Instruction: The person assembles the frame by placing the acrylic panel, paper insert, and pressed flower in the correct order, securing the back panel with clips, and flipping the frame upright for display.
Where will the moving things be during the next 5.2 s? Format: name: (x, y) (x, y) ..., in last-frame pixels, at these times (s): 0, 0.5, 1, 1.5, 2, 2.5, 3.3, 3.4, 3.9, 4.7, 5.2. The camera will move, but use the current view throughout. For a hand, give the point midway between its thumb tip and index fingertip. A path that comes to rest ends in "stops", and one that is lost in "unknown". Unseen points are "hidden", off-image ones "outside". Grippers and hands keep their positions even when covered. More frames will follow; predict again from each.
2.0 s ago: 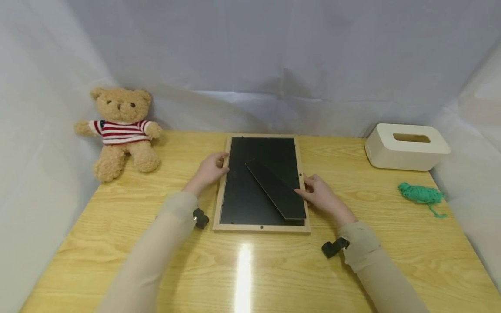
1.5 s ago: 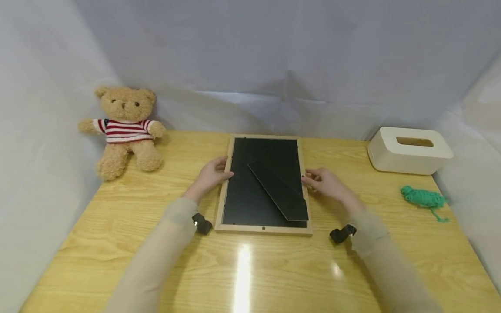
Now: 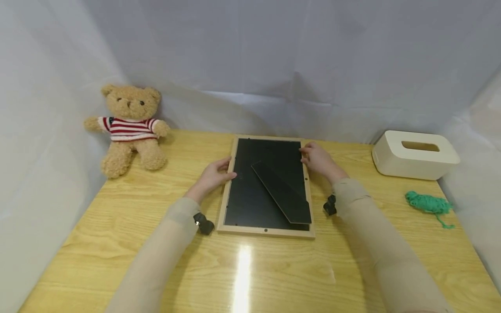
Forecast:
left hand: (228, 164) (228, 164) (235, 144) (242, 142) stops

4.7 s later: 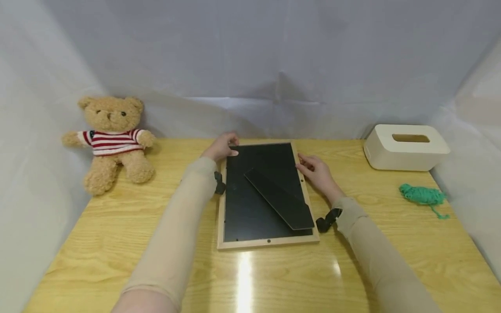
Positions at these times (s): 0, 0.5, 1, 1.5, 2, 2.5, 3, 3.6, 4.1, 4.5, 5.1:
left hand: (233, 149) (233, 149) (228, 146) (219, 156) (219, 172) (219, 178) stops
right hand: (289, 159) (290, 159) (289, 160) (290, 161) (290, 163) (263, 149) (234, 147) (232, 150) (231, 150) (231, 150) (277, 152)

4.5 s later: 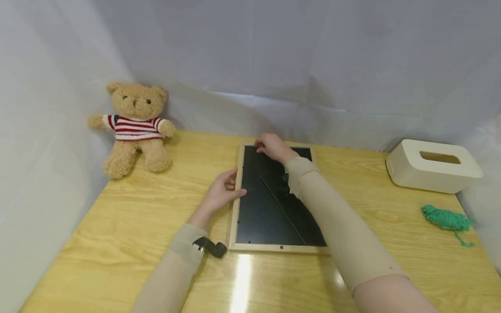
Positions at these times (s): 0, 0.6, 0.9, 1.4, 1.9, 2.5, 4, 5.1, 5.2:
wooden picture frame: (279, 195) (279, 195) (279, 195) (279, 195) (277, 189) (278, 181) (282, 150) (281, 144) (282, 144)
left hand: (236, 179) (236, 177) (235, 176) (235, 176) (231, 171) (223, 160) (219, 146) (221, 150) (222, 150)
right hand: (249, 149) (296, 156) (309, 172) (308, 175) (311, 168) (317, 156) (333, 134) (301, 177) (300, 186)

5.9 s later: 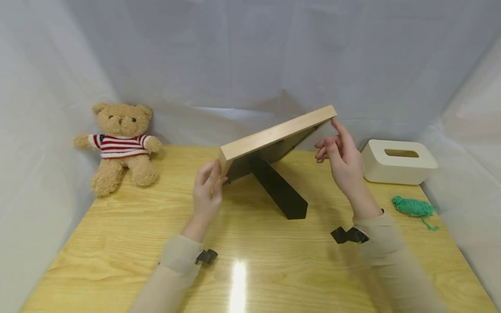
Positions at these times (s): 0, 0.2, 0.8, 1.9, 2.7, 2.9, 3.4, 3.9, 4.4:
wooden picture frame: (270, 148) (275, 151) (275, 163) (277, 164) (275, 167) (273, 165) (270, 168) (271, 162) (273, 155)
left hand: (215, 169) (224, 174) (258, 194) (291, 196) (222, 157) (220, 158) (214, 160) (217, 157) (220, 153)
right hand: (319, 132) (312, 128) (308, 131) (323, 143) (324, 117) (320, 112) (323, 111) (314, 156) (316, 152)

